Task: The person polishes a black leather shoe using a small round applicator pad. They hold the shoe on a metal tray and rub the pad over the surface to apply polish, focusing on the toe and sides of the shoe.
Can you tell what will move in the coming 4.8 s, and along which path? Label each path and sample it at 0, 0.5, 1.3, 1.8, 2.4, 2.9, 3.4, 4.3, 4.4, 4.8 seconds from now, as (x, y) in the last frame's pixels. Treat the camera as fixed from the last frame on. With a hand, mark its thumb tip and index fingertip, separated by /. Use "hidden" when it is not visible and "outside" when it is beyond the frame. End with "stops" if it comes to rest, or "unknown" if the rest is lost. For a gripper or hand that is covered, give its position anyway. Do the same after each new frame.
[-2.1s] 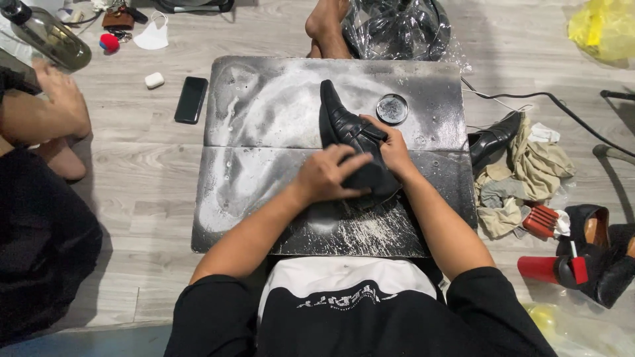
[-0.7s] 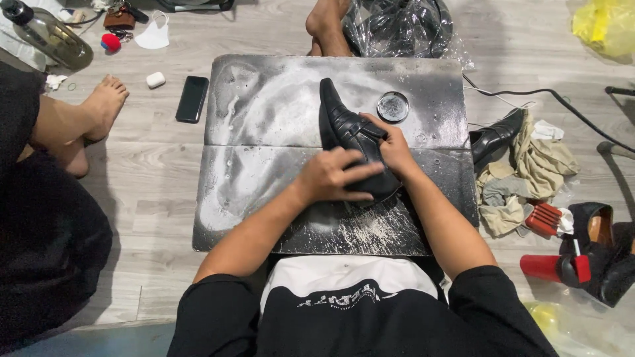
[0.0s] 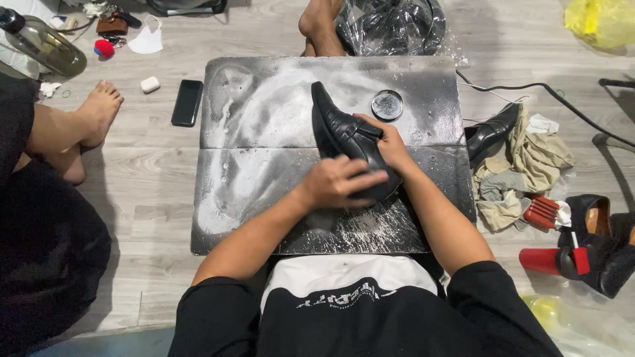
small black polishing brush: (365, 186) (352, 164) (343, 157) (342, 157) (351, 167) (347, 159) (340, 151) (309, 116) (309, 116) (327, 138)
left hand: (372, 196)/(383, 174) (361, 172)/(364, 145) (359, 170)/(358, 137) (350, 167)/(354, 140) (357, 176)/(365, 149) (354, 168)/(358, 141) (350, 157)/(350, 130) (324, 123)/(308, 94) (322, 121)/(306, 93) (342, 149)/(336, 117)
right hand: (360, 135)/(356, 116) (366, 139)/(356, 117) (379, 145)/(352, 118) stops

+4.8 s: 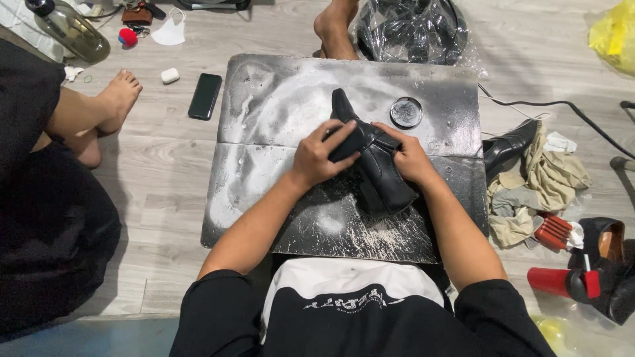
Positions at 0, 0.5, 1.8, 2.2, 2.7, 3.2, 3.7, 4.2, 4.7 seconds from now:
black leather strap shoe: (373, 159) (369, 149) (440, 118) (477, 108) (364, 161) (361, 153) (361, 156) (360, 151) (361, 161)
small black polishing brush: (345, 142) (374, 186) (335, 133) (341, 139) (375, 195) (381, 190) (377, 186) (370, 166) (372, 157)
left hand: (359, 154)/(356, 122) (378, 193)/(390, 172) (349, 141)/(343, 111) (352, 145)/(344, 117) (385, 205)/(395, 185) (393, 201)/(400, 191) (391, 198)/(395, 183) (378, 182)/(380, 164) (371, 171)/(360, 139)
right hand: (398, 154)/(372, 124) (399, 152)/(371, 124) (454, 116)/(448, 91) (490, 108)/(498, 87) (377, 154)/(364, 139) (375, 154)/(360, 137) (375, 156)/(362, 140) (377, 162)/(371, 132) (368, 177)/(369, 142)

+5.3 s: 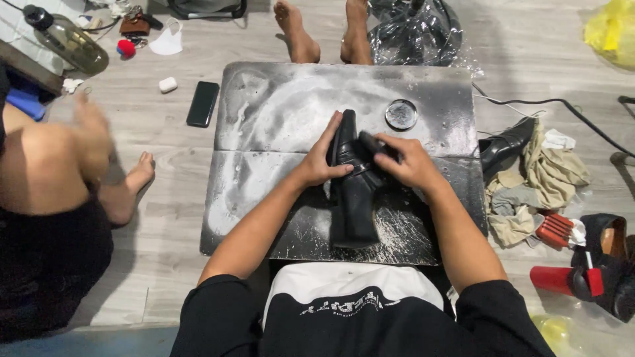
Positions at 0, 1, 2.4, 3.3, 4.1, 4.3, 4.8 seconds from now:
small black polishing brush: (376, 148) (378, 145) (372, 149) (375, 141) (373, 165) (378, 138) (381, 129)
left hand: (353, 171)/(343, 113) (355, 182)/(358, 129) stops
right hand: (376, 160)/(372, 138) (370, 158)/(376, 128) (370, 170)/(371, 129) (374, 166)/(378, 130) (378, 178)/(374, 141) (372, 161)/(379, 125) (371, 151)/(383, 123)

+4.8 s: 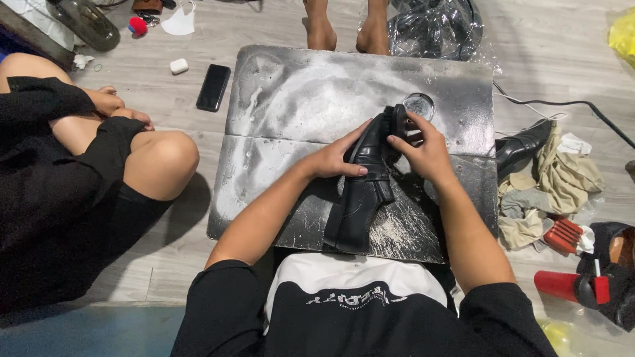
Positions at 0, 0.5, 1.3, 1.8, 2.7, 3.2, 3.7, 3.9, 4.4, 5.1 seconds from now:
black leather strap shoe: (362, 184) (361, 185) (358, 185) (357, 185) (363, 184) (358, 187) (356, 188) (365, 185) (368, 173) (364, 173)
small black polishing brush: (398, 124) (390, 165) (390, 170) (385, 163) (391, 131) (387, 168) (385, 164) (393, 128) stops
left hand: (367, 175)/(373, 122) (365, 175)/(372, 122) (367, 177)/(374, 123) (366, 177)/(373, 123) (369, 178)/(373, 122) (368, 178)/(373, 124) (367, 180)/(372, 127) (368, 178)/(371, 124) (367, 156)/(363, 114) (369, 171)/(366, 119)
right hand: (387, 146)/(400, 118) (392, 179)/(390, 147) (391, 182)/(385, 144) (388, 176)/(381, 139) (385, 155)/(392, 119) (390, 181)/(382, 143) (389, 180)/(382, 141) (382, 151)/(392, 116) (387, 152)/(394, 115) (394, 146)/(395, 114)

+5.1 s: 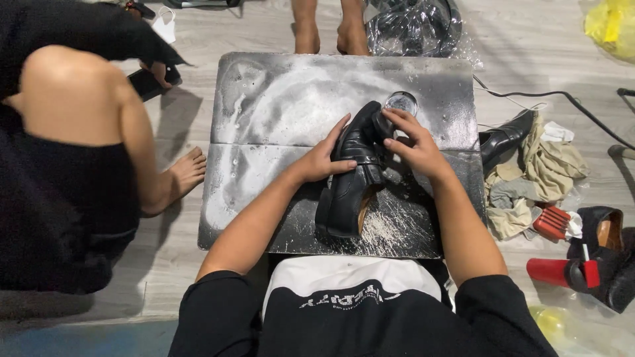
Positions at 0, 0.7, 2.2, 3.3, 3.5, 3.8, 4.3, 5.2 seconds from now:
small black polishing brush: (382, 125) (377, 125) (378, 146) (377, 143) (382, 122) (379, 127) (385, 130) (381, 142)
right hand: (382, 143)/(381, 112) (376, 144)/(381, 113) (377, 163)/(378, 128) (379, 158)/(374, 123) (378, 146)/(382, 111) (370, 148)/(378, 113) (373, 152)/(377, 113) (382, 150)/(371, 125)

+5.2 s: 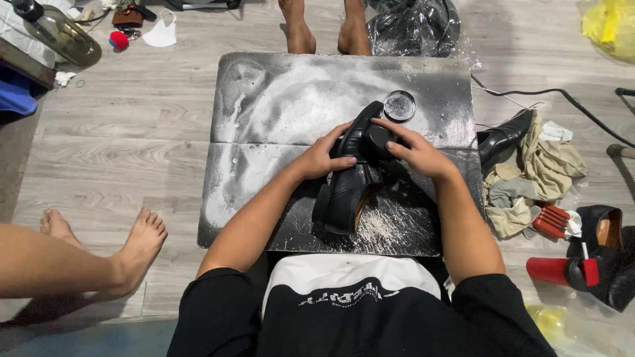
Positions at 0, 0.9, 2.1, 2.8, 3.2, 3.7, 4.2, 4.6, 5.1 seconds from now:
small black polishing brush: (382, 139) (388, 121) (385, 130) (387, 123) (384, 119) stops
right hand: (383, 147)/(372, 122) (382, 131)/(385, 112) (373, 150)/(382, 110) (372, 146)/(393, 99) (375, 137)/(393, 105) (376, 137)/(395, 106) (375, 136)/(393, 104) (372, 136)/(393, 100) (377, 135)/(394, 106)

